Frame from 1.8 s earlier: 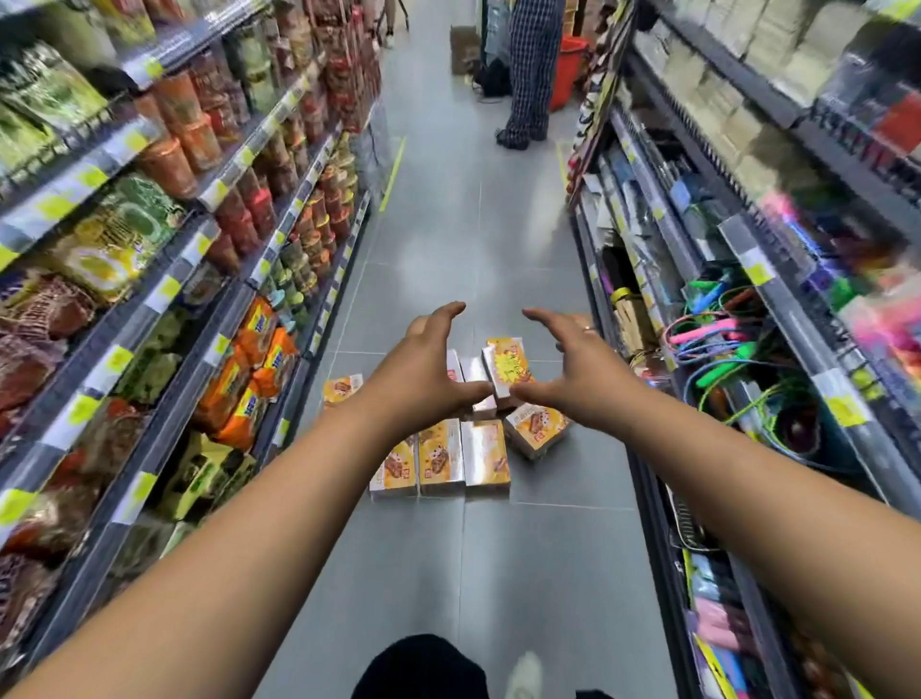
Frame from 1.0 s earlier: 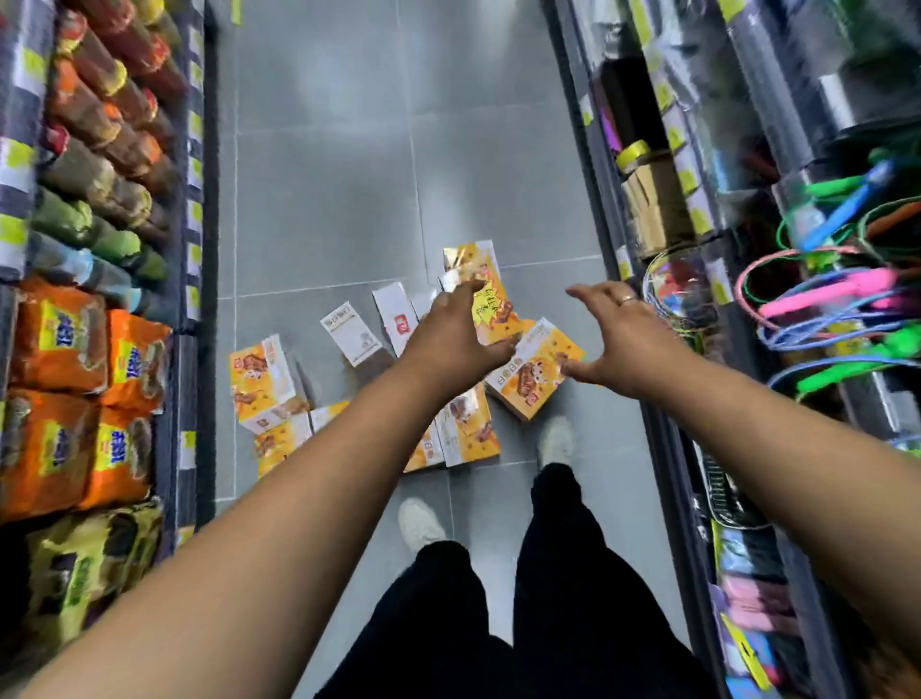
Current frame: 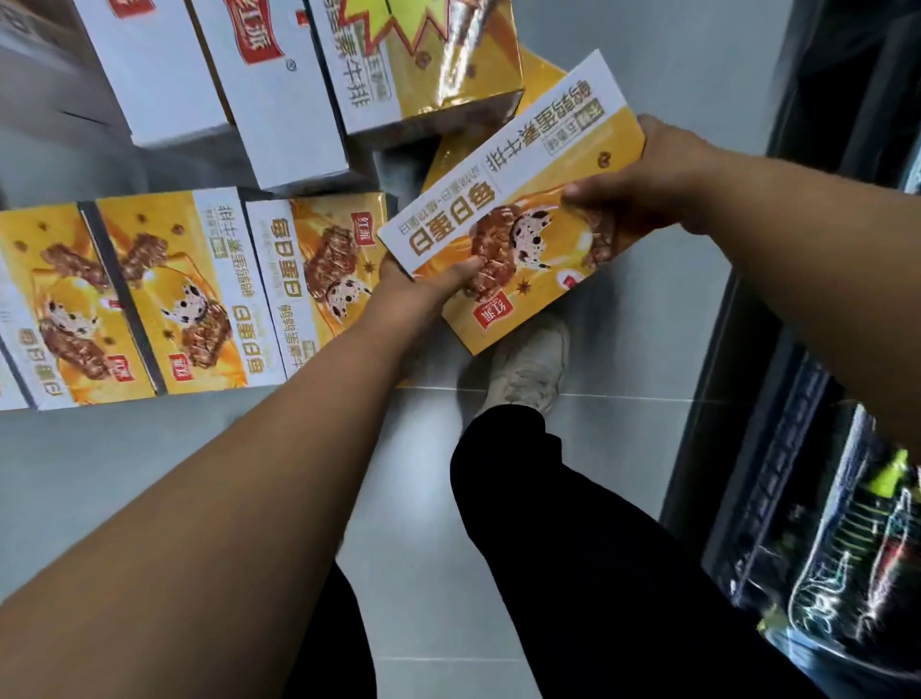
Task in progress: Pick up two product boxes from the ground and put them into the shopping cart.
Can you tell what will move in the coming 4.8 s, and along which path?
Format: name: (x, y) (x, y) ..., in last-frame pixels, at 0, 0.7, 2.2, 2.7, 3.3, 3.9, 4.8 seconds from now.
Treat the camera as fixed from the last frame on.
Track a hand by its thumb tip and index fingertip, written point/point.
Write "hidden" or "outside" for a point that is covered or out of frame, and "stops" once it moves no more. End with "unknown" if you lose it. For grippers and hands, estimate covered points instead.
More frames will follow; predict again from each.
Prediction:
yellow and white snack box: (511, 205) (566, 95) hidden hidden hidden hidden outside
left hand: (488, 259)/(418, 250) outside unknown
right hand: (554, 200)/(580, 155) (919, 131)/outside unknown

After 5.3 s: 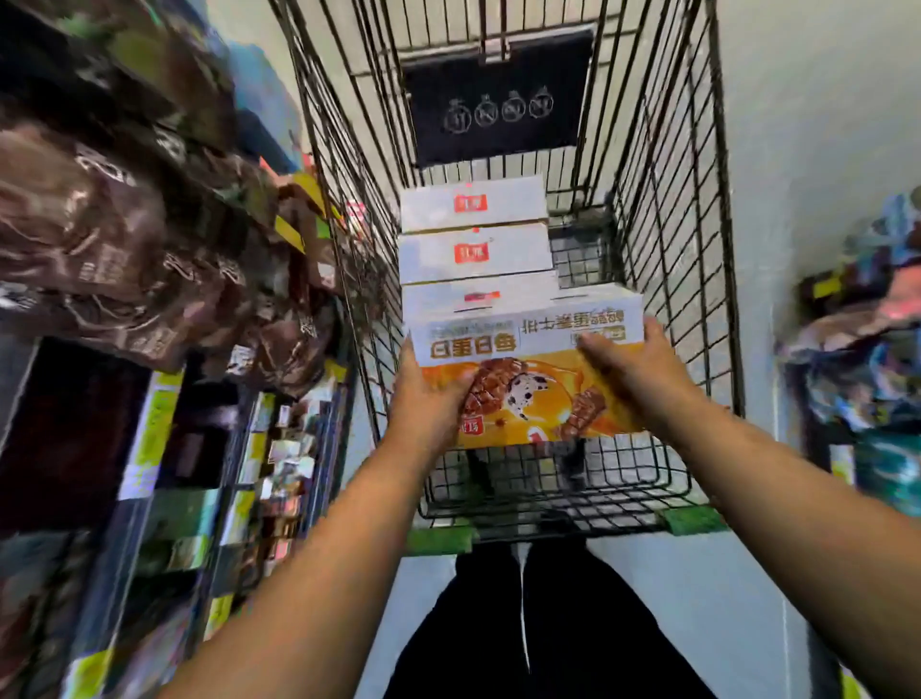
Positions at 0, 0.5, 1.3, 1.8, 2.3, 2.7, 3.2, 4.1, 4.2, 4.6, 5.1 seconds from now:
yellow and white snack box: (530, 368) (495, 364) (485, 369) (530, 597) hidden hidden hidden hidden hidden hidden hidden
left hand: (477, 371)/(439, 334) (448, 401)/(407, 373) (481, 381)/(462, 381) outside unknown
right hand: (567, 337)/(602, 317) (540, 359)/(569, 337) (525, 346)/(560, 304) (67, 235)/(178, 39) unknown

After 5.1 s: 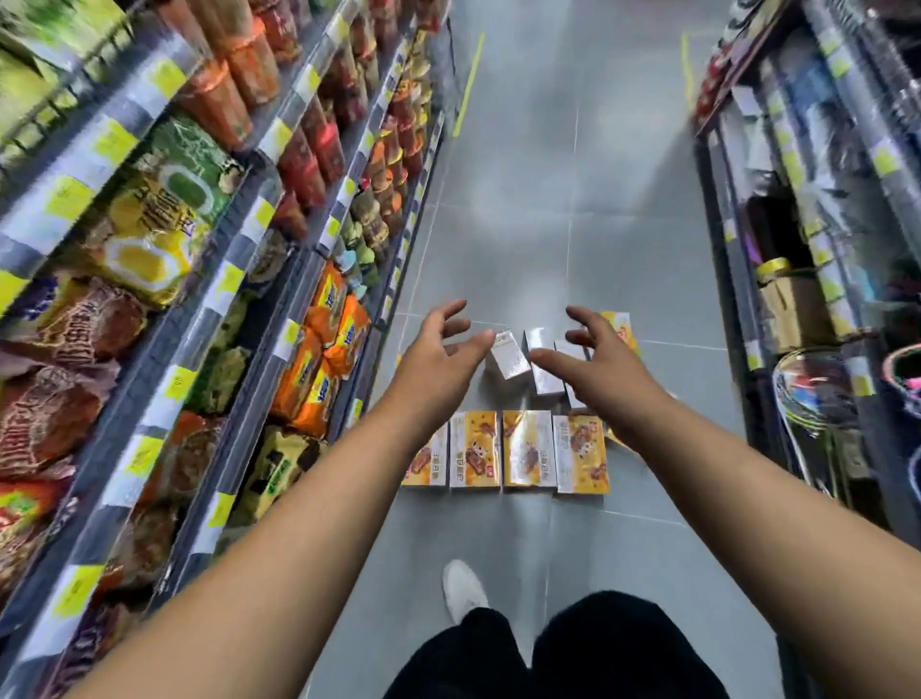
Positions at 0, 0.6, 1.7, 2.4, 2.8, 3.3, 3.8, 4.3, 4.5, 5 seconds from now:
yellow and white snack box: (507, 357) (507, 357) (501, 350) (511, 278) (600, 222) outside hidden hidden hidden hidden
left hand: (487, 323)/(467, 295) (481, 334)/(474, 326) (479, 354)/(479, 364) (465, 267)/(460, 272) (522, 170)/(526, 180) outside unknown
right hand: (529, 343)/(561, 300) (496, 350)/(518, 330) (501, 348)/(519, 324) (551, 268)/(564, 249) (693, 232)/(721, 202) unknown

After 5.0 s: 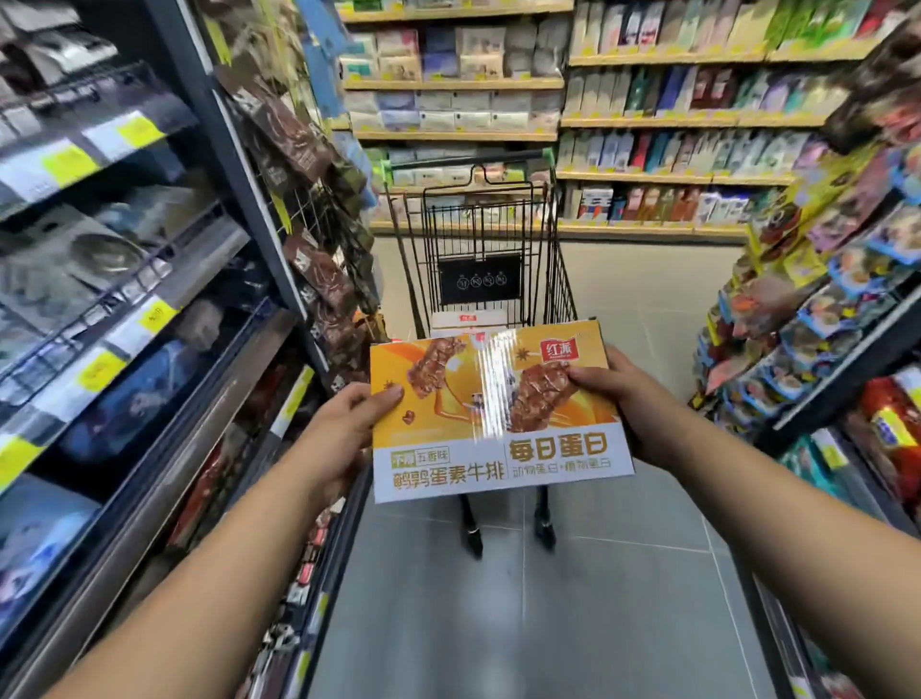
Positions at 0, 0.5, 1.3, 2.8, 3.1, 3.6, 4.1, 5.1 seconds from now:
yellow and white snack box: (499, 409) (476, 321) (505, 345) (487, 401) (487, 401) hidden hidden hidden
left hand: (402, 384)/(396, 393) (426, 313)/(422, 301) (467, 368)/(457, 338) (427, 360)/(416, 330) (347, 344)/(306, 293) outside unknown
right hand: (559, 371)/(559, 346) (519, 303)/(525, 291) (544, 362)/(535, 329) (473, 361)/(455, 324) (396, 342)/(359, 285) outside unknown

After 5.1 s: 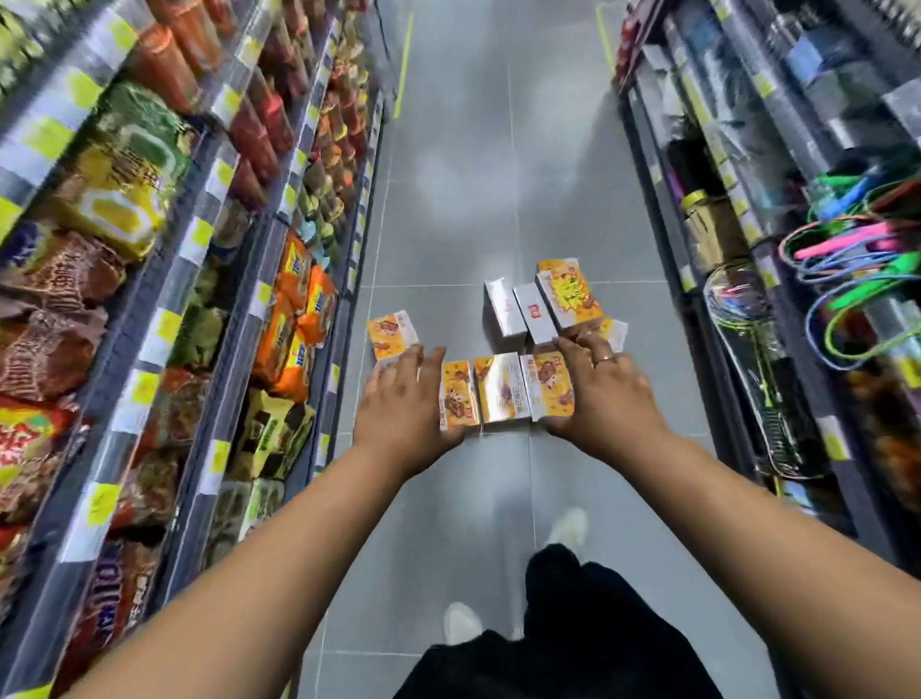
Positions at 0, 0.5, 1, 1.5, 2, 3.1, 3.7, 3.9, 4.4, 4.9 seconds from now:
yellow and white snack box: (504, 311) (504, 311) (504, 311) (504, 306) (492, 316) (577, 261) (808, 414) outside hidden hidden
left hand: (469, 419)/(438, 337) (523, 286)/(504, 243) (494, 325)/(490, 296) (492, 347)/(494, 318) (488, 317)/(480, 332) (532, 232)/(529, 240) (811, 313)/(851, 286) outside unknown
right hand: (541, 417)/(558, 334) (535, 275)/(550, 235) (504, 322)/(516, 300) (496, 333)/(513, 310) (507, 322)/(515, 314) (604, 253)/(624, 257) (904, 495)/outside outside unknown

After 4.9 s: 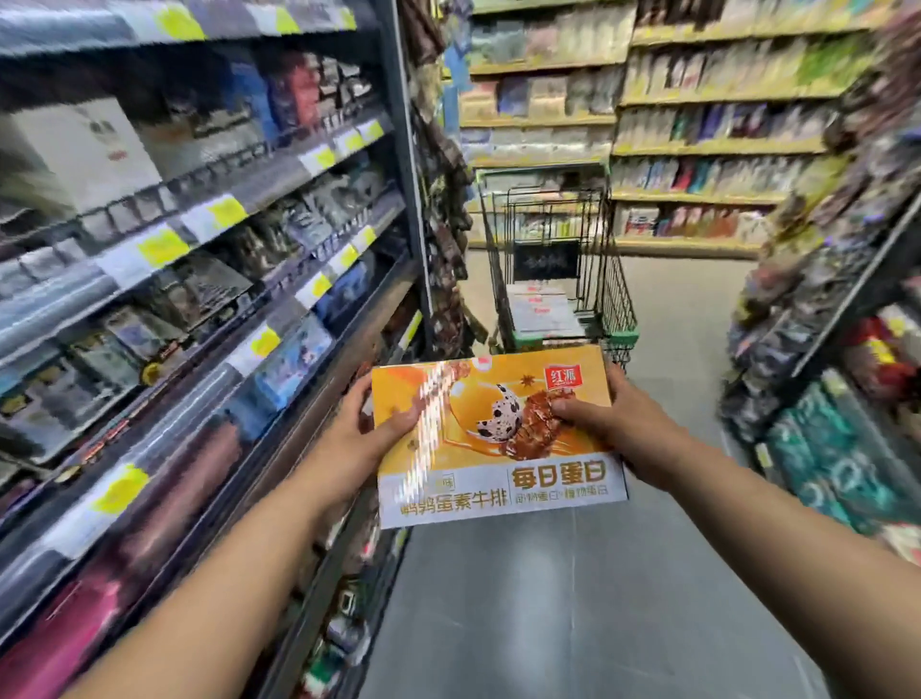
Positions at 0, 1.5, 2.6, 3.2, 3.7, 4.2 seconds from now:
yellow and white snack box: (498, 435) (561, 219) (538, 263) (540, 272) (540, 272) hidden
left hand: (433, 399)/(406, 364) (534, 215)/(527, 196) (515, 256)/(511, 238) (528, 214)/(521, 190) (489, 182)/(464, 145) (467, 200)/(417, 159)
right hand: (558, 399)/(571, 357) (584, 207)/(584, 186) (558, 264)/(554, 244) (550, 220)/(543, 196) (503, 180)/(478, 143) (478, 201)/(423, 160)

